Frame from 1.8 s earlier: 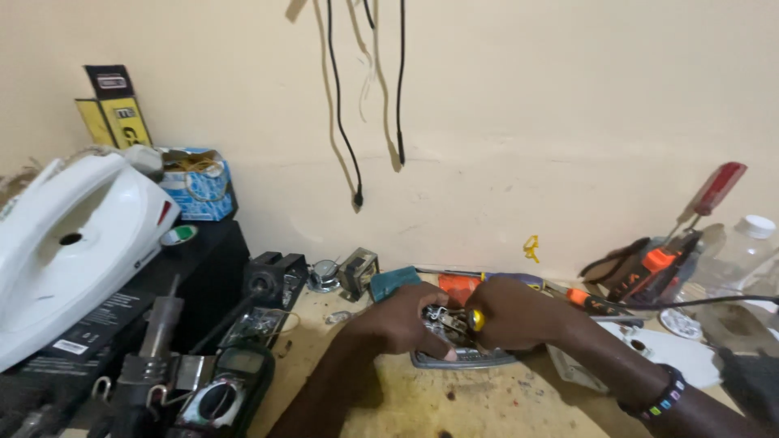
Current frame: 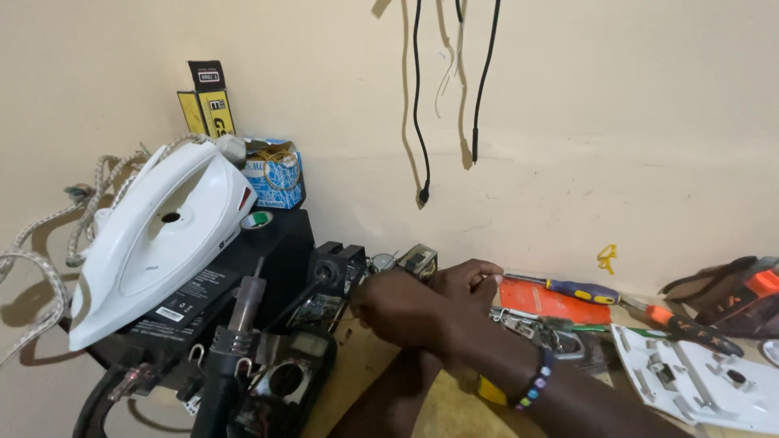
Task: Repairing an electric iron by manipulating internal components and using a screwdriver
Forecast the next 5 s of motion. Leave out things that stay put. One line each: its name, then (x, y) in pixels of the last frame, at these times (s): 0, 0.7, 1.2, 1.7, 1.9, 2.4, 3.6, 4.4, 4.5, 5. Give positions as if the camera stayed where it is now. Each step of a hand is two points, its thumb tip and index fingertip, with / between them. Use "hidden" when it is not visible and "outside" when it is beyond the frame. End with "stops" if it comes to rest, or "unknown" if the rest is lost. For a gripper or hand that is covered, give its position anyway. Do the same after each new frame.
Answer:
metal iron soleplate with thermostat: (548, 339) (548, 339) (543, 345) (530, 312) (532, 313) (534, 314) (541, 318) (537, 326) stops
left hand: (493, 276)/(499, 271) (528, 296)/(529, 299) (530, 362)/(523, 326) (518, 341)/(517, 309) (519, 341)/(519, 308) (520, 340)/(518, 311) (524, 324)/(540, 319) (535, 338)/(540, 331) (540, 338)/(541, 332) (542, 342)/(543, 331)
right hand: (358, 315)/(369, 312) (490, 295)/(482, 289) (569, 307)/(557, 301) (563, 301)/(557, 296) (559, 304)/(557, 302) (567, 290)/(563, 286) (556, 294)/(552, 294) stops

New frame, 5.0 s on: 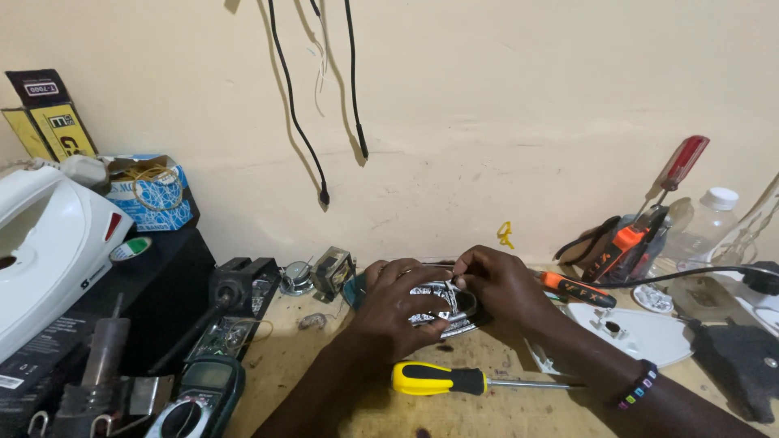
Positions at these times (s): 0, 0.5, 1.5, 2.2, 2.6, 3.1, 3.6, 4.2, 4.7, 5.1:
yellow and black screwdriver: (472, 381) (472, 381) (472, 381) (472, 381) (464, 357) (492, 195) (470, 219) (471, 227) (469, 229) (442, 235)
metal iron soleplate with thermostat: (441, 309) (439, 308) (436, 323) (436, 327) (431, 327) (447, 322) stops
right hand: (461, 280)/(458, 278) (462, 271)/(463, 270) (472, 300)/(455, 298) (470, 372)/(461, 354) (477, 367)/(458, 355) (499, 186)/(498, 124) (466, 203)/(475, 132) (468, 210)/(479, 141) (460, 213)/(486, 148) (414, 230)/(428, 150)

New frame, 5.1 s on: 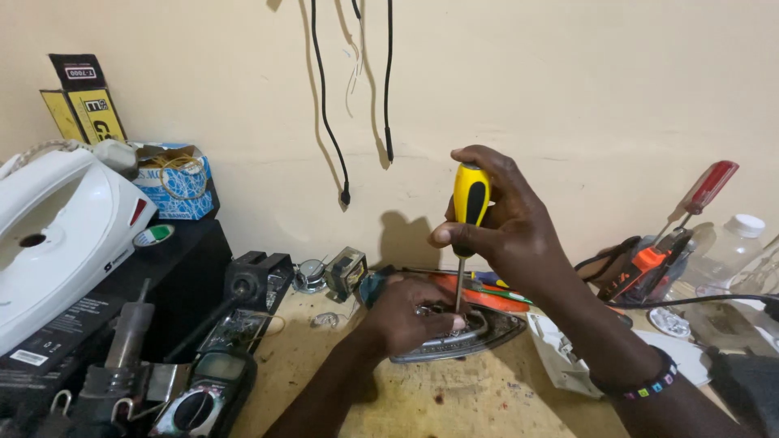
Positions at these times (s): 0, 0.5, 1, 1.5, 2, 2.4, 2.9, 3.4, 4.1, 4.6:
yellow and black screwdriver: (464, 245) (460, 246) (465, 250) (473, 247) (488, 251) (486, 245) (481, 245) (486, 243) (484, 250) (471, 246)
left hand: (462, 323)/(463, 314) (463, 319)/(472, 321) (470, 318)/(474, 321) (464, 320)/(473, 318) (457, 318)/(470, 318) (488, 304)/(486, 301) (482, 297)/(490, 301) (478, 321)/(489, 318) (472, 321)/(484, 326) (464, 321)/(478, 326)
right hand: (437, 237)/(455, 159) (446, 212)/(439, 167) (450, 219)/(444, 170) (454, 212)/(460, 167) (470, 190)/(486, 186) (465, 169)/(477, 178) (451, 193)/(470, 171) (461, 175)/(470, 175) (456, 177)/(461, 202) (443, 156)/(455, 193)

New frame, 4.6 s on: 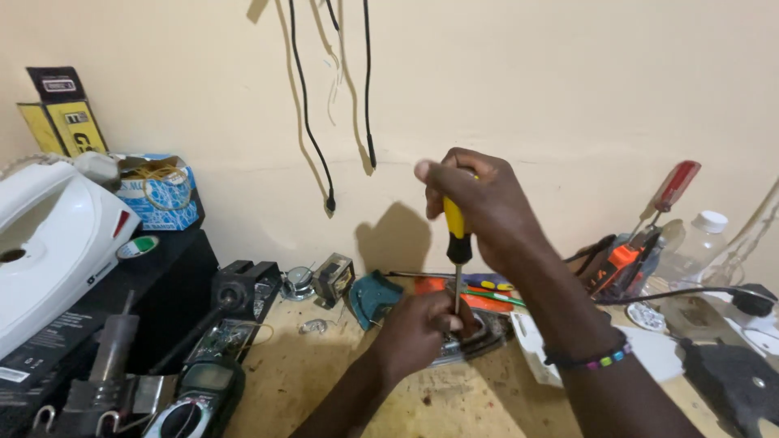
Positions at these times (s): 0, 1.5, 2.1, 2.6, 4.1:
right hand: (429, 163)/(442, 198) (441, 151)/(457, 184) (460, 140)/(465, 198) (434, 160)/(463, 191) (426, 197)/(443, 216)

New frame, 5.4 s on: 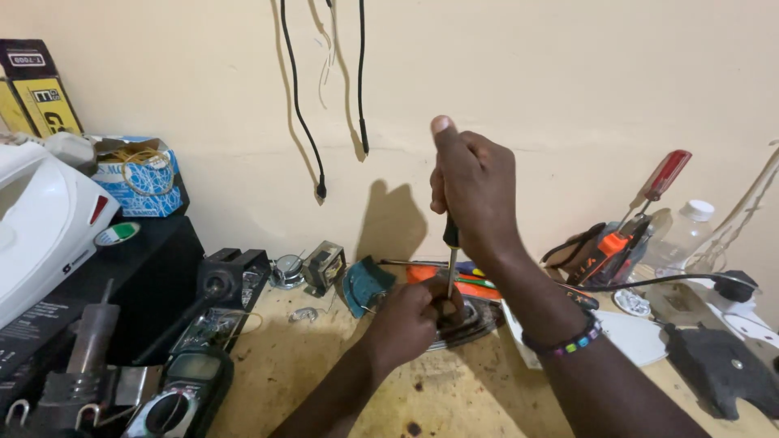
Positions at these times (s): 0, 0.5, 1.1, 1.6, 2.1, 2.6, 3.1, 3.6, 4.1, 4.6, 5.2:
yellow and black screwdriver: (452, 235) (454, 235) (456, 239) (456, 241) (449, 240) (456, 244) (453, 232) (443, 227) stops
metal iron soleplate with thermostat: (441, 321) (444, 323) (445, 325) (446, 322) (443, 325) (444, 327) (442, 321) (437, 315) (430, 309) stops
left hand: (440, 312)/(456, 313) (437, 315)/(456, 315) (447, 312)/(456, 317) (452, 309)/(459, 322) (452, 303)/(458, 317) (443, 313)/(459, 320) (445, 304)/(454, 308) (439, 295)/(448, 302) (438, 293)/(439, 301) (439, 289)/(438, 303) (438, 286)/(430, 304)
right hand: (434, 130)/(442, 188) (436, 129)/(433, 173) (444, 131)/(454, 193) (428, 156)/(427, 186) (434, 167)/(436, 196) (439, 145)/(438, 181) (430, 144)/(414, 152) (419, 158)/(403, 170) (407, 144)/(411, 171) (414, 143)/(418, 171) (426, 127)/(426, 176)

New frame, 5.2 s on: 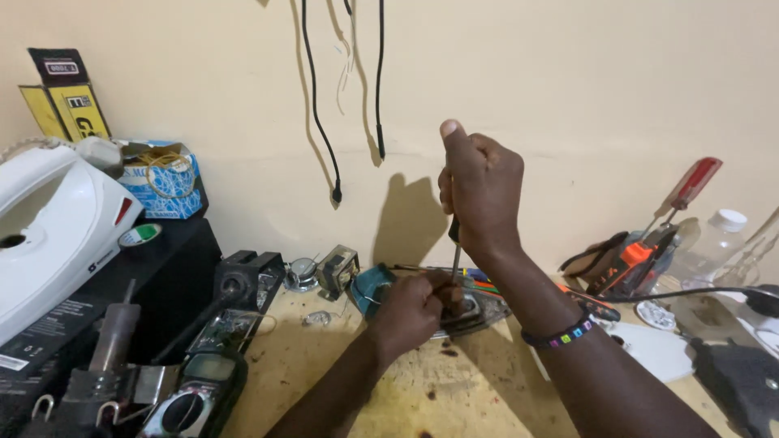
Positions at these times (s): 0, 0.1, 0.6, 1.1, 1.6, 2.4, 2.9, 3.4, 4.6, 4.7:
yellow and black screwdriver: (455, 232) (452, 238) (459, 234) (454, 233) (464, 230) (460, 233) (456, 232) (457, 234) (455, 213) (451, 211)
left hand: (451, 289)/(443, 307) (447, 294)/(453, 303) (459, 290)/(453, 304) (451, 286)/(454, 299) (454, 295)/(452, 306) (458, 290)/(453, 304) (444, 297)/(444, 305) (451, 291)/(457, 308) (423, 338)/(416, 296) (433, 339)/(419, 296)
right hand: (442, 129)/(441, 178) (434, 130)/(434, 179) (428, 153)/(409, 161) (424, 143)/(412, 153) (434, 146)/(423, 151) (426, 158)/(418, 150) (439, 149)/(433, 146) (435, 186)/(419, 182) (463, 101)/(458, 148) (455, 99)/(454, 147)

